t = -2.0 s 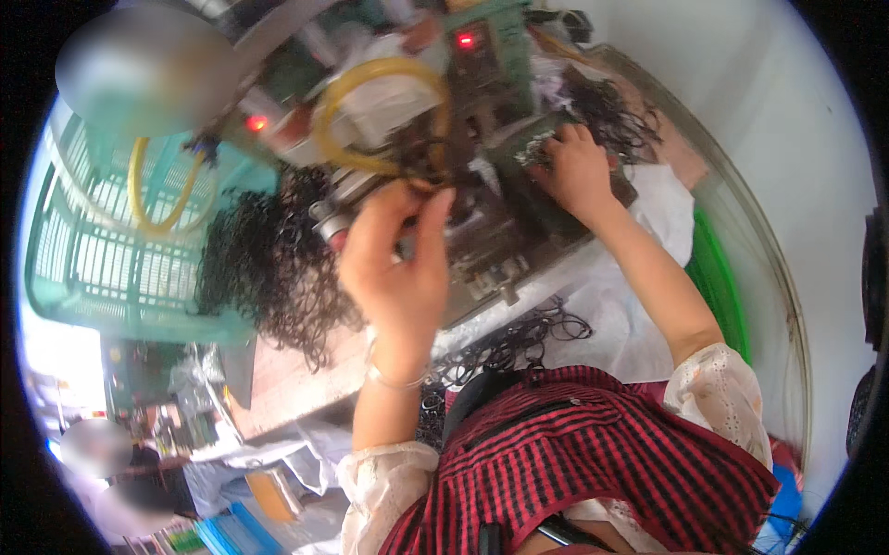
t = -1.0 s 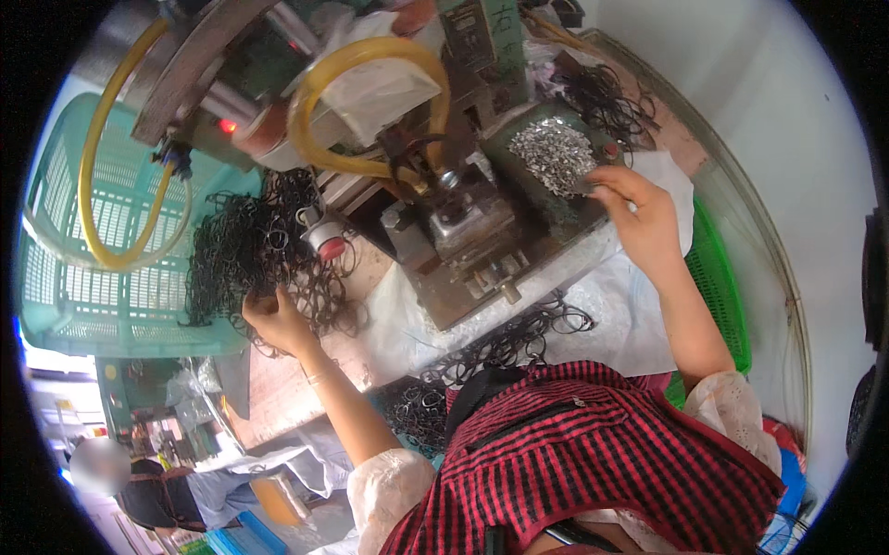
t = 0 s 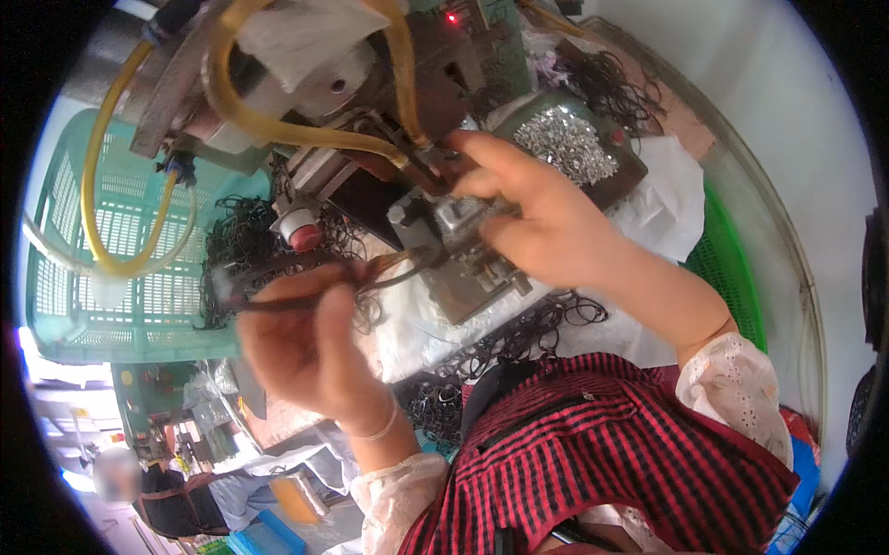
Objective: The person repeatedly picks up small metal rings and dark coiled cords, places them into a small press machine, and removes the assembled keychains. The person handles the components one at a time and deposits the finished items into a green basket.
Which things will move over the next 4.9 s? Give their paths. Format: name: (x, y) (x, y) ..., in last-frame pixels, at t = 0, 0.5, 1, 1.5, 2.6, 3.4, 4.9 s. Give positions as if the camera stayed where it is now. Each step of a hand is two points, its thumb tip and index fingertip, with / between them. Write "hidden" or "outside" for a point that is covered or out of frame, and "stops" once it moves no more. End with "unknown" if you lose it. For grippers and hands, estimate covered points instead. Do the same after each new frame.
black elastic cord loop: (326, 290) (421, 157) (427, 159) (427, 159) (427, 159) hidden hidden
black elastic cord loop: hidden hidden hidden hidden (290, 278) (371, 333) (428, 168)
left hand: (330, 278)/(305, 271) (436, 188)/(417, 174) (288, 352)/(274, 347) (318, 331)/(310, 328) (282, 296)/(275, 279) (335, 307)/(338, 300) (394, 258)/(381, 247)
right hand: (494, 209)/(464, 144) (565, 157)/(567, 146) (586, 135)/(582, 121) (586, 143)/(580, 130) (525, 164)/(521, 145) (522, 152)/(520, 137) (538, 143)/(538, 130)

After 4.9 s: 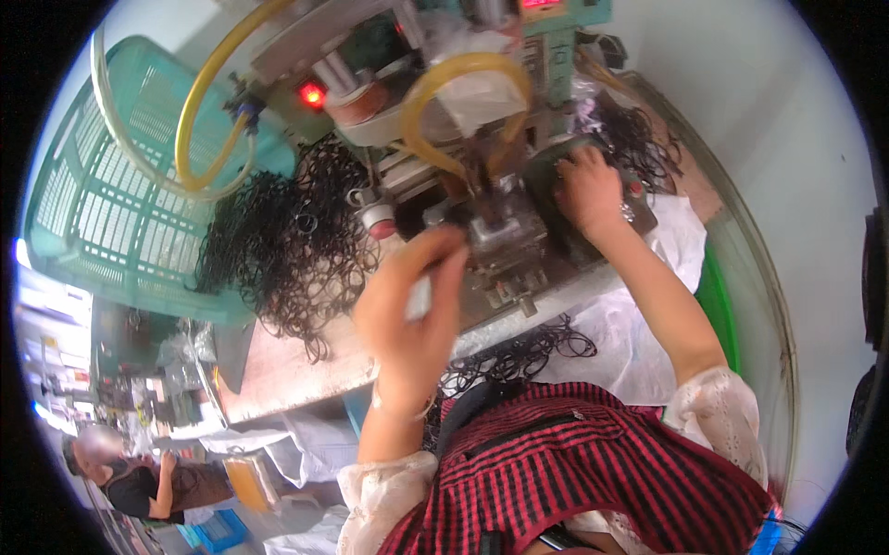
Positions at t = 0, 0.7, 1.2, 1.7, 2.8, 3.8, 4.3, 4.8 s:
black elastic cord loop: hidden hidden (309, 285) (273, 236) (526, 171) (526, 171) hidden hidden
black elastic cord loop: hidden hidden hidden hidden hidden (336, 281) (355, 272) (478, 164)
left hand: (425, 258)/(417, 244) (328, 295)/(322, 312) (326, 286)/(323, 290) (326, 246)/(293, 230) (323, 299)/(315, 293) (335, 283)/(329, 285) (367, 267)/(341, 258) (485, 203)/(472, 189)
right hand: (562, 180)/(565, 168) (599, 196)/(600, 191) (516, 208)/(510, 195) (510, 231)/(494, 208) (606, 183)/(607, 171) (511, 214)/(516, 182) (534, 222)/(527, 188) (595, 183)/(593, 171)

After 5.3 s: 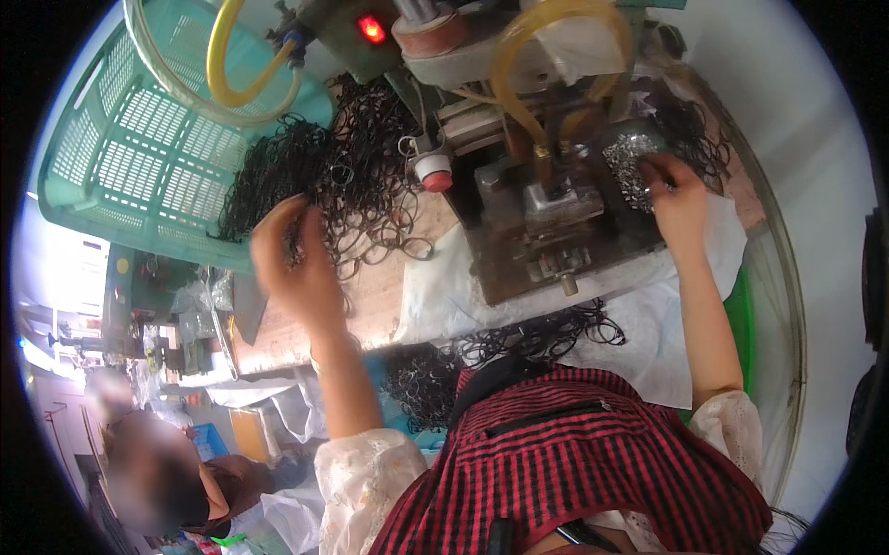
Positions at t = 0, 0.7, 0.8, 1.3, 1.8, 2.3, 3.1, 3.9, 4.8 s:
black elastic cord loop: hidden (321, 201) (339, 194) (355, 160) (518, 131) (557, 137) (557, 137) hidden hidden
black elastic cord loop: hidden hidden hidden hidden hidden hidden hidden (329, 199) (558, 151)
left hand: (310, 215)/(303, 206) (337, 210)/(333, 206) (359, 205)/(353, 201) (346, 167)/(311, 157) (538, 168)/(524, 155) (473, 243)/(437, 218) (331, 234)/(332, 221) (338, 221)/(315, 193) (521, 228)/(507, 211)
right hand: (650, 173)/(649, 156) (616, 187)/(613, 165) (576, 167)/(581, 135) (552, 180)/(555, 141) (637, 168)/(644, 159) (663, 169)/(660, 155) (668, 213)/(665, 199) (561, 196)/(558, 155) (645, 164)/(648, 150)

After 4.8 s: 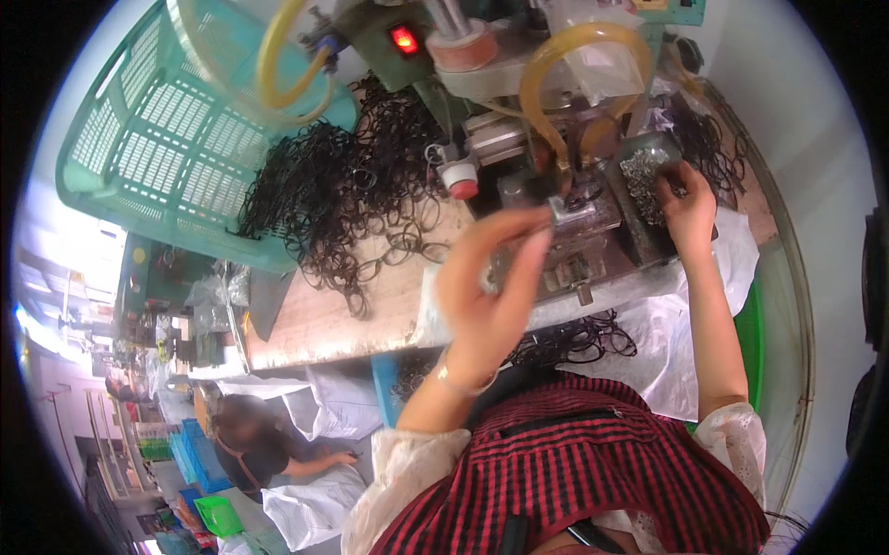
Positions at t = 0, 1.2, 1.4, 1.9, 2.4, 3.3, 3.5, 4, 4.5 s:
black elastic cord loop: hidden (391, 214) (382, 193) (524, 169) (547, 143) (547, 143) (547, 143) hidden hidden
black elastic cord loop: hidden hidden hidden hidden hidden (389, 196) (405, 206) (381, 190) (546, 149)
left hand: (543, 236)/(531, 219) (404, 219)/(395, 212) (402, 201)/(370, 185) (548, 189)/(532, 175) (569, 210)/(557, 186) (396, 205)/(388, 193) (410, 212)/(404, 207) (367, 194)/(353, 179) (555, 181)/(544, 161)
right hand: (663, 178)/(667, 165) (583, 193)/(596, 152) (576, 190)/(583, 143) (656, 194)/(659, 178) (660, 188)/(661, 177) (640, 215)/(633, 198) (588, 189)/(597, 154) (574, 202)/(581, 151) (656, 187)/(660, 177)

